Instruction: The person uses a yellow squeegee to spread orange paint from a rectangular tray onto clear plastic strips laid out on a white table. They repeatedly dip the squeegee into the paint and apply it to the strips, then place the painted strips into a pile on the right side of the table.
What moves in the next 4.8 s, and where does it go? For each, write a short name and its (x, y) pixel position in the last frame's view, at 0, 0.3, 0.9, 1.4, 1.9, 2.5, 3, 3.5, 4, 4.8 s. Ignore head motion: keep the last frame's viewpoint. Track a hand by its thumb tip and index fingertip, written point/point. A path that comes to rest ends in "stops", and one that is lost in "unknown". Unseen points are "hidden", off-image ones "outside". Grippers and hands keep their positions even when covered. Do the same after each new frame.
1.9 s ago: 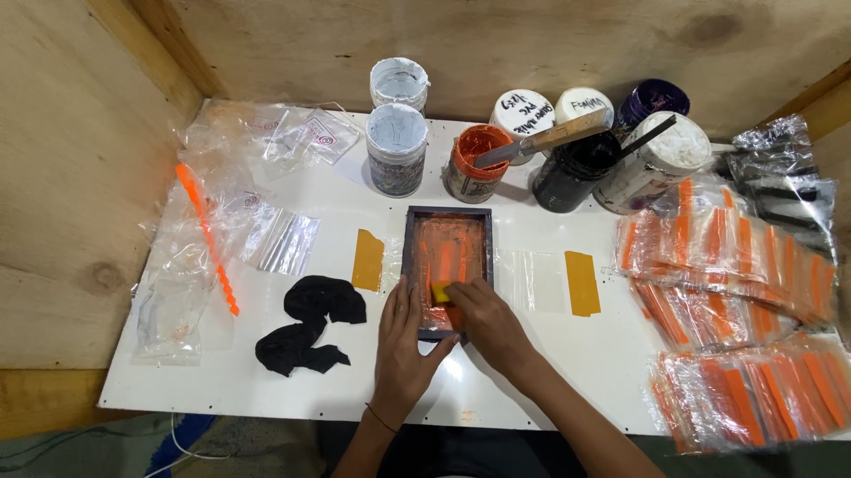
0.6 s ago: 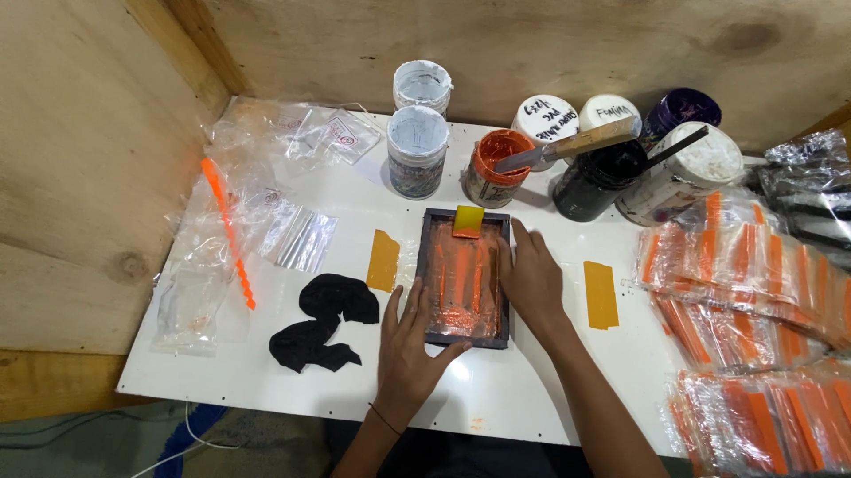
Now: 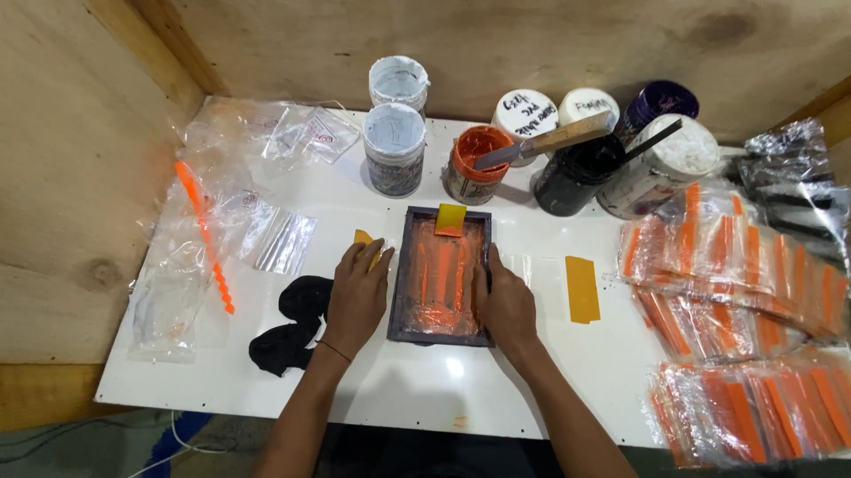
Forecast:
dark rectangular screen printing frame with orange paint: (441, 276) (442, 275) (443, 274) (446, 274) (496, 275) (531, 283) (481, 367) (479, 326) (496, 283) (494, 282)
yellow squeegee: (451, 219) (451, 219) (451, 219) (451, 219) (511, 216) (537, 224) (490, 288) (485, 258) (500, 226) (500, 226)
right hand: (475, 270)/(488, 251) (478, 269)/(489, 249) (480, 268)/(490, 249) (483, 268)/(491, 246) (536, 273)/(545, 252) (568, 281)/(575, 258) (520, 360)/(532, 324) (521, 322)/(529, 290) (535, 274)/(543, 254) (530, 272)/(541, 254)

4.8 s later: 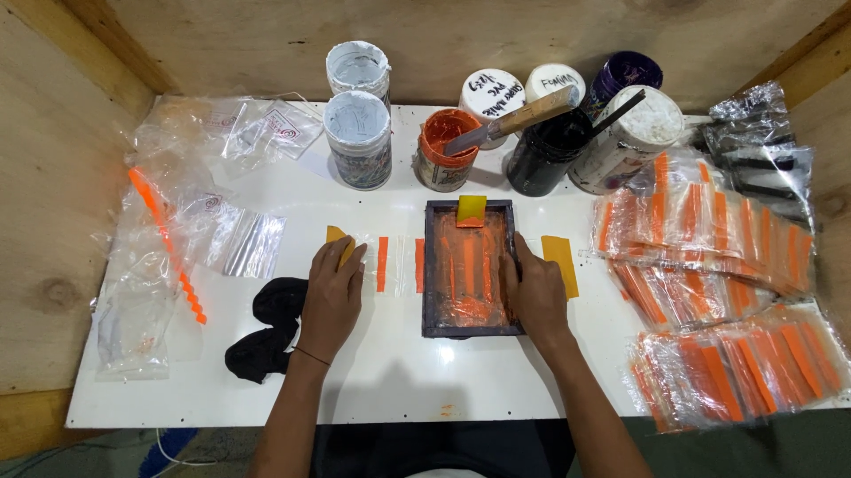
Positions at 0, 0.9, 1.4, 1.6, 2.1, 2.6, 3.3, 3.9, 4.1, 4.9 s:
yellow squeegee: (471, 211) (466, 212) (467, 229) (465, 235) (465, 266) (465, 290) (479, 277) (470, 211) (476, 209) (476, 209)
left hand: (360, 266)/(365, 245) (481, 346)/(439, 279) (472, 334)/(437, 283) (471, 333)/(435, 283) (473, 334)/(436, 282) (471, 334)/(434, 284) (471, 334)/(434, 285) (472, 334)/(436, 286) (472, 335)/(435, 285) (363, 272)/(369, 250)
right hand: (505, 255)/(516, 236) (482, 212)/(472, 197) (481, 239)/(468, 228) (489, 247)/(469, 234) (473, 295)/(467, 261) (481, 315)/(468, 287) (478, 290)/(472, 284) (484, 207)/(479, 189) (516, 228)/(514, 206) (503, 265)/(514, 245)

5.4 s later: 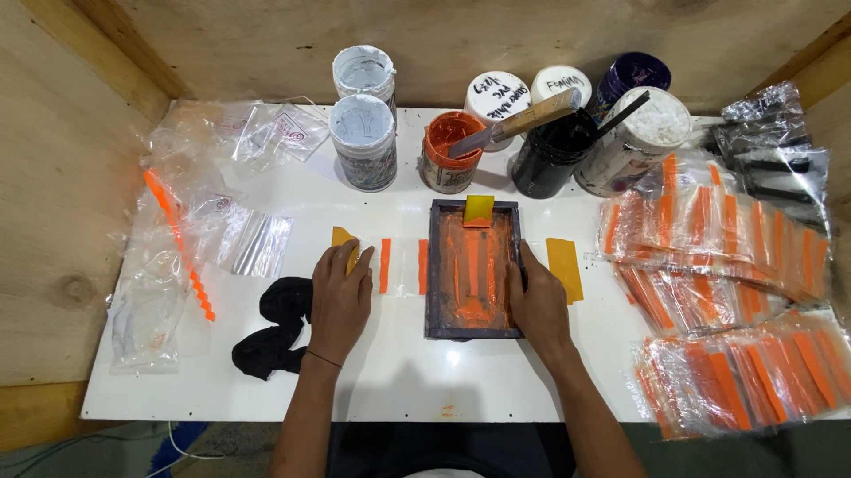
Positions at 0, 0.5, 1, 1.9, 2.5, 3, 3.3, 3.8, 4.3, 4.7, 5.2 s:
dark rectangular screen printing frame with orange paint: (475, 270) (475, 268) (475, 268) (476, 268) (477, 267) (477, 268) (478, 268) (486, 296) (439, 383) (515, 292) (526, 273)
yellow squeegee: (479, 211) (479, 211) (479, 211) (479, 211) (479, 211) (479, 211) (479, 211) (490, 230) (437, 305) (515, 229) (528, 216)
right hand: (508, 265)/(519, 244) (510, 262)/(521, 240) (512, 264)/(522, 242) (513, 265)/(522, 242) (513, 265)/(523, 243) (515, 265)/(524, 242) (513, 267)/(522, 243) (524, 298)/(535, 270) (483, 375)/(491, 338) (550, 287)/(559, 262) (566, 270)/(574, 247)

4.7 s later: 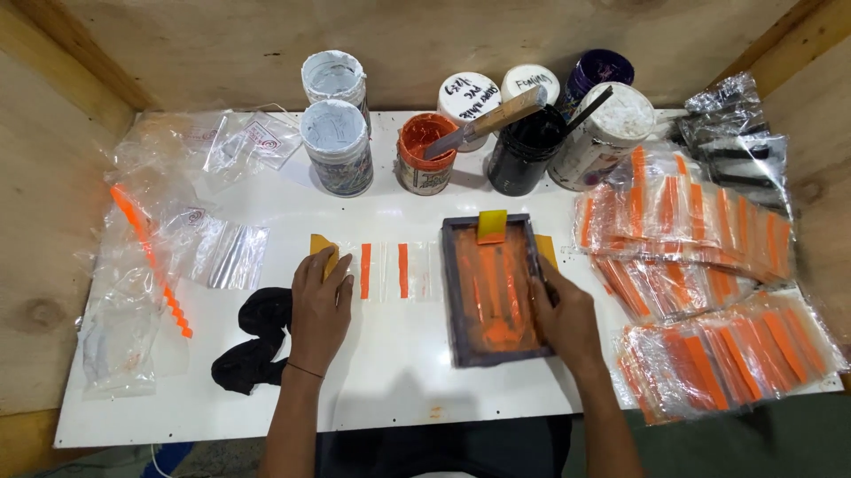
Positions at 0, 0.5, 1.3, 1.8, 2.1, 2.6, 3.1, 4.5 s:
dark rectangular screen printing frame with orange paint: (496, 288) (506, 268) stops
yellow squeegee: (492, 226) (504, 213) stops
right hand: (529, 281)/(537, 256) (544, 263)/(550, 241) (542, 263)/(550, 242) (542, 264)/(550, 243) (543, 264)/(551, 243) (546, 268)/(552, 246) (543, 267)/(552, 245) (545, 248)/(546, 236)

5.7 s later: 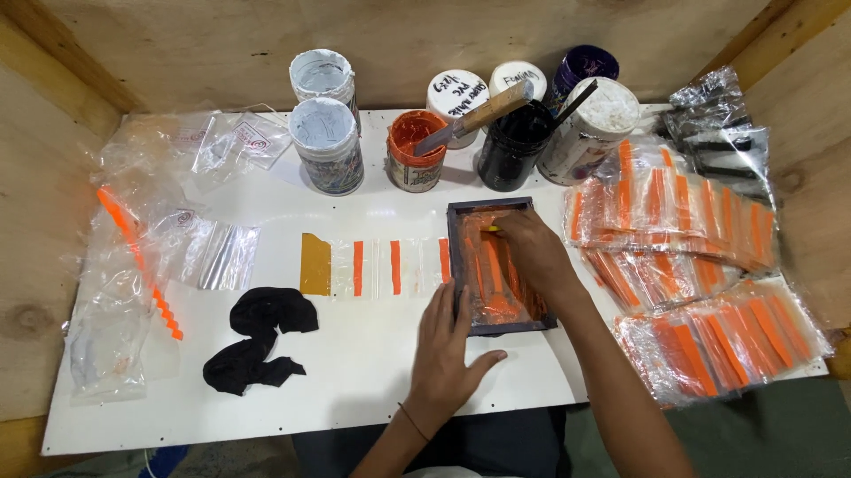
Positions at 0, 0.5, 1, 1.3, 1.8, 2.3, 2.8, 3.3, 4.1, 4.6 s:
yellow squeegee: (492, 228) (491, 240) (491, 257) (492, 269) (494, 291) (496, 309) (501, 233) (487, 212) (494, 210) (494, 210)
left hand: (506, 350)/(468, 288) (496, 330)/(464, 285) (496, 329)/(464, 287) (496, 330)/(463, 287) (495, 331)/(464, 288) (496, 330)/(464, 288) (497, 331)/(465, 289) (496, 330)/(465, 289) (337, 268)/(342, 249) (338, 267)/(343, 248)
right hand: (510, 234)/(496, 228) (511, 246)/(494, 233) (509, 267)/(494, 255) (506, 287)/(494, 265) (517, 304)/(496, 286) (520, 322)/(500, 302) (504, 237)/(493, 236) (504, 214)/(495, 190) (529, 235)/(532, 214) (532, 235)/(535, 213)

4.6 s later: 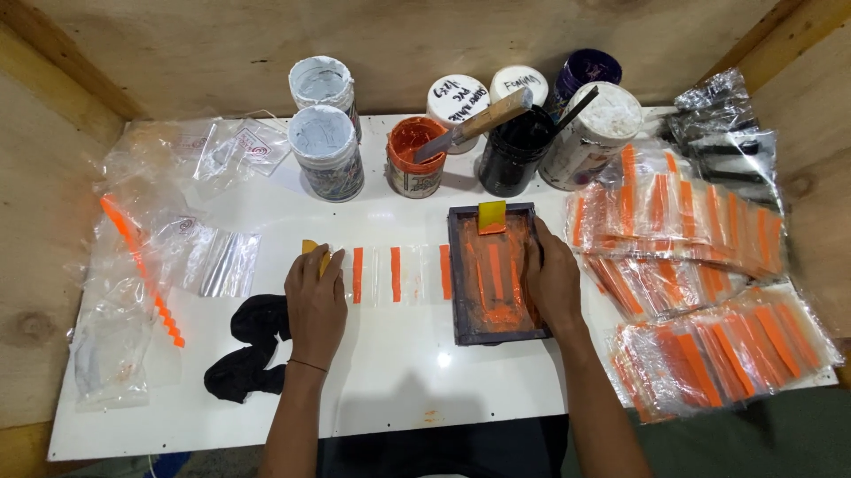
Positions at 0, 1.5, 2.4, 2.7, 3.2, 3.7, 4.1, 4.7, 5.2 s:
dark rectangular screen printing frame with orange paint: (499, 274) (503, 270) (511, 267) (479, 323) (437, 371) stops
yellow squeegee: (492, 218) (492, 218) (507, 208) (451, 254) (376, 344) (376, 344) (374, 345) (371, 375) (374, 376)
right hand: (531, 241)/(535, 218) (534, 238)/(536, 216) (543, 239)/(544, 217) (478, 261)/(468, 237) (406, 324)/(385, 317) (401, 329)/(386, 317) (357, 376)/(364, 328) (359, 398)/(362, 356) (471, 249)/(467, 235)

